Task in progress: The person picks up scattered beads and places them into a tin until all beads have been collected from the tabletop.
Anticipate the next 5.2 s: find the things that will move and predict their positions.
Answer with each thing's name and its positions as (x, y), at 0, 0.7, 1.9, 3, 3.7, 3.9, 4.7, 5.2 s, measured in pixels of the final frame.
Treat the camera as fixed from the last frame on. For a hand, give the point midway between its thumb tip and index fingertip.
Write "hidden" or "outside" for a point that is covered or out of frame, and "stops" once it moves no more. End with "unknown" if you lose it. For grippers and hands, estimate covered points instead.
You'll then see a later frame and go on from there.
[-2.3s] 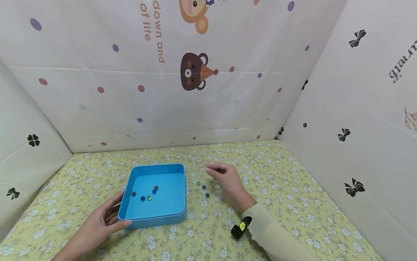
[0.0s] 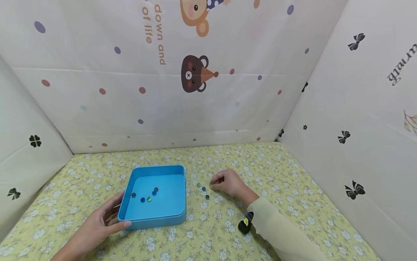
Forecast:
yellow-green glass bead: (212, 183) (210, 181) (189, 179) (167, 181) (158, 181) (154, 180) (152, 183) (152, 186)
right hand: (211, 188) (210, 184) (188, 183) (165, 185) (155, 185) (152, 183) stops

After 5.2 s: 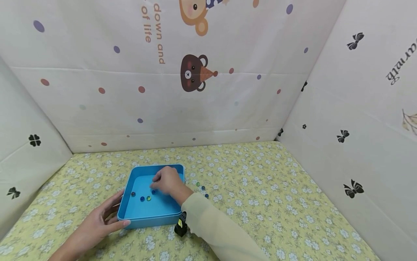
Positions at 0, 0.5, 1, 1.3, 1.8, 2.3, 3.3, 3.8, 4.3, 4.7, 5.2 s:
yellow-green glass bead: (152, 186) (134, 184) stops
dark blue glass bead: (207, 196) (207, 196) (207, 196) (207, 196) (207, 196) (207, 196) (206, 194) (207, 195) (206, 193) (202, 188) (194, 183)
right hand: (150, 185) (150, 180) (172, 175) (187, 176) (199, 180) (205, 188) (205, 198) (206, 200) (206, 198) (201, 192) (194, 187)

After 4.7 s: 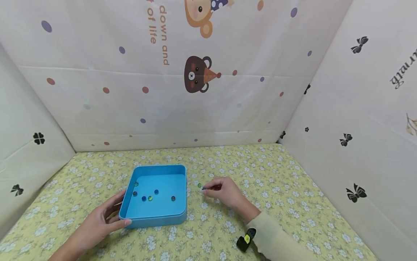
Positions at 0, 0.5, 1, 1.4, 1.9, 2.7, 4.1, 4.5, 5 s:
dark blue glass bead: (204, 188) (196, 184) (188, 183) (181, 181) (172, 178) (157, 177) (153, 186) stops
right hand: (203, 193) (196, 188) (188, 187) (180, 184) (169, 181) (154, 180) (150, 187) stops

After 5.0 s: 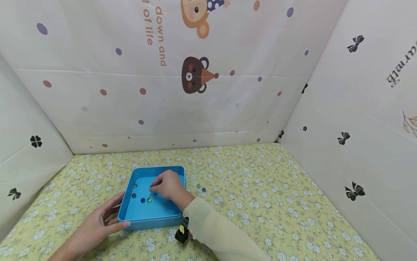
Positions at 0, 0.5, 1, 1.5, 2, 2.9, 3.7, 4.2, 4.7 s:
dark blue glass bead: (150, 188) (136, 186) stops
right hand: (149, 190) (149, 184) (174, 177) (198, 177) (203, 184) (203, 192) (203, 193) (204, 190) (204, 188)

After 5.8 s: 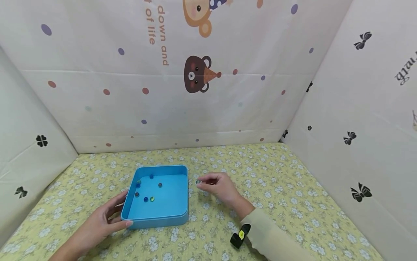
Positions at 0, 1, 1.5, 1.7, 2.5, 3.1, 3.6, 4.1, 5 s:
teal glass bead: (199, 181) (184, 179) (177, 177) (173, 175) (159, 176) (153, 182) (153, 187) (154, 191) (153, 195)
right hand: (198, 184) (183, 182) (175, 180) (172, 179) (157, 180) (151, 185) (151, 190) (151, 192) (168, 172)

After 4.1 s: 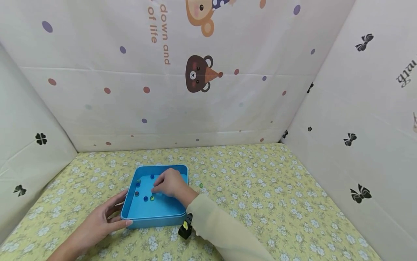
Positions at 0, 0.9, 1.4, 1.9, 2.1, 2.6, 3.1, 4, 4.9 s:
right hand: (151, 191) (169, 172) (188, 169) (199, 172) (201, 173) (202, 178) (202, 183) (201, 187) (202, 189)

